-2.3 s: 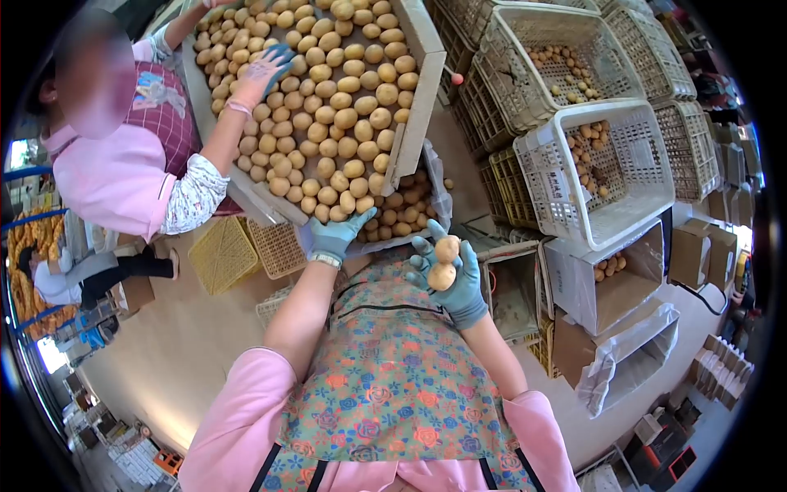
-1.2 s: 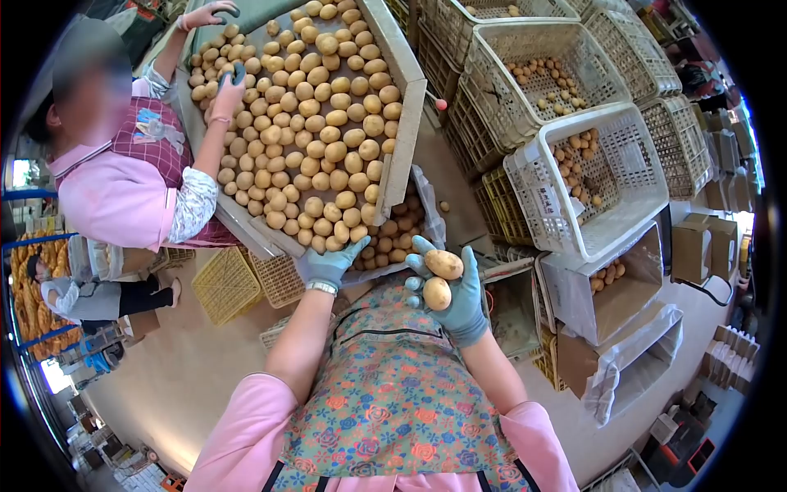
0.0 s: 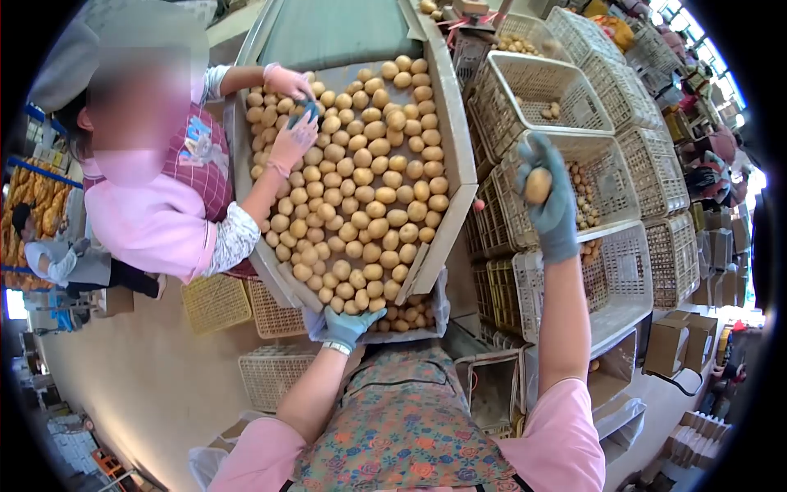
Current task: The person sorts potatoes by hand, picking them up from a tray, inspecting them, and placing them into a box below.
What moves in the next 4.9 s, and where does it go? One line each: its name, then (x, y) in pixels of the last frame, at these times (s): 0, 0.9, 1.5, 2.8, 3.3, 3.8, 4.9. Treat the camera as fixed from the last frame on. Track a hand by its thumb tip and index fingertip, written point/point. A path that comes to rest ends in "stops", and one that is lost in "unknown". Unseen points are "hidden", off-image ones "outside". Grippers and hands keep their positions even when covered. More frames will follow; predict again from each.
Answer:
oval yellow potato: (537, 186) (404, 361) hidden hidden hidden hidden hidden
left hand: (328, 289)/(359, 279) (350, 293)/(361, 283) (341, 296)/(355, 282) (327, 297)/(351, 284) (378, 311)/(349, 282) (328, 300)/(352, 290) (342, 296)/(353, 283)
right hand: (544, 163)/(534, 149) (424, 351)/(400, 343) (390, 325)/(389, 311) (348, 295)/(347, 277) (526, 212)/(517, 206) (357, 258)/(355, 241) (479, 198)/(480, 193)

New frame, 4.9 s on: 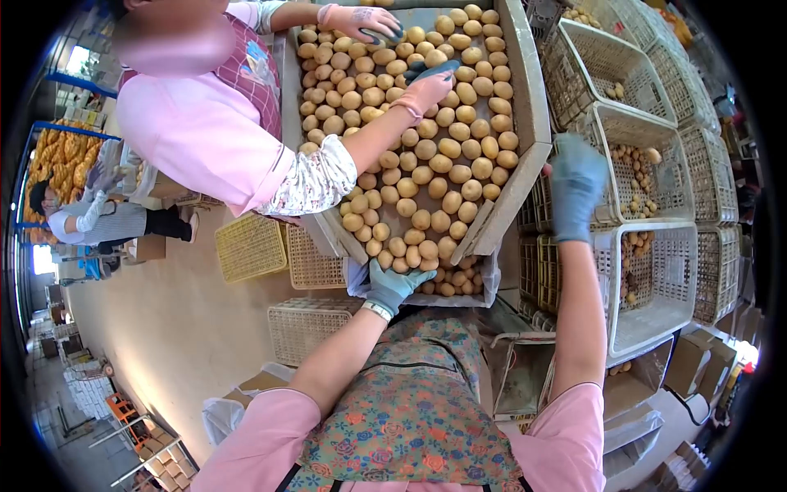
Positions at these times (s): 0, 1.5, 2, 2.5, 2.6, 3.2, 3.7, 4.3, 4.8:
small round potato: hidden hidden hidden (483, 315) (525, 347) hidden hidden hidden hidden
left hand: (393, 246)/(405, 234) (384, 244)/(408, 237) (383, 255)/(395, 243) (391, 247)/(406, 237) (382, 242)/(402, 234) (382, 243)/(401, 243) (381, 246)/(399, 246) stops
right hand: (557, 156)/(558, 151) (614, 367)/(612, 366) (396, 231)/(398, 226) (482, 324)/(495, 308) (518, 351)/(532, 341) (456, 273)/(469, 263) (378, 327)/(379, 319) (389, 260)/(391, 238) (416, 261)/(418, 236)

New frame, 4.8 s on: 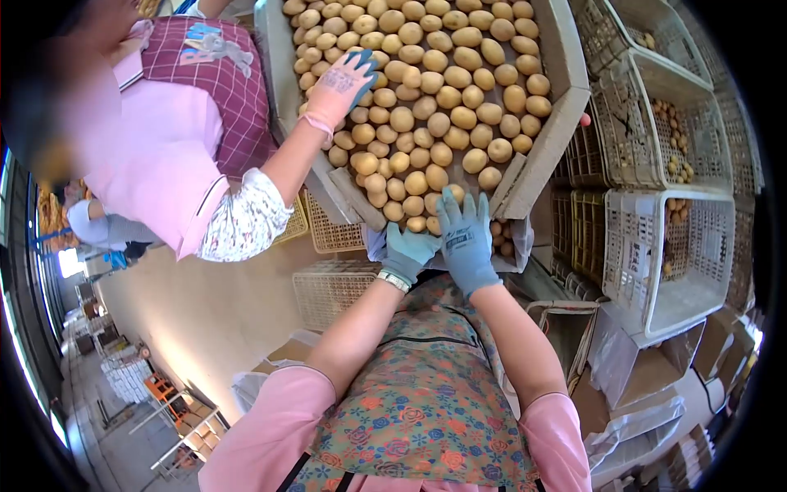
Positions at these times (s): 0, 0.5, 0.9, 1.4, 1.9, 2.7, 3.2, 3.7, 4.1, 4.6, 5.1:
round yellow potato: hidden hidden (430, 204) (526, 255) (558, 255) (694, 146) hidden hidden hidden hidden hidden
round tan potato: hidden hidden hidden hidden hidden hidden hidden (449, 184) (449, 184) (404, 200) (392, 236)
left hand: (394, 212)/(425, 198) (395, 215)/(419, 200) (395, 215)/(426, 203) (405, 205)/(427, 193) (403, 203)/(427, 194) (389, 215)/(421, 204) (394, 216)/(421, 207) (395, 208)/(427, 198) (417, 212)/(431, 195) (388, 209)/(425, 199) (390, 209)/(427, 208)
right hand: (438, 226)/(439, 196) (405, 204)/(396, 173) (436, 215)/(429, 194) (542, 234)/(525, 236) (577, 233)/(560, 228) (592, 159)/(583, 120) (413, 179)/(406, 153) (492, 265)/(490, 249) (488, 271)/(488, 254) (426, 211)/(424, 178) (423, 242)/(416, 207)

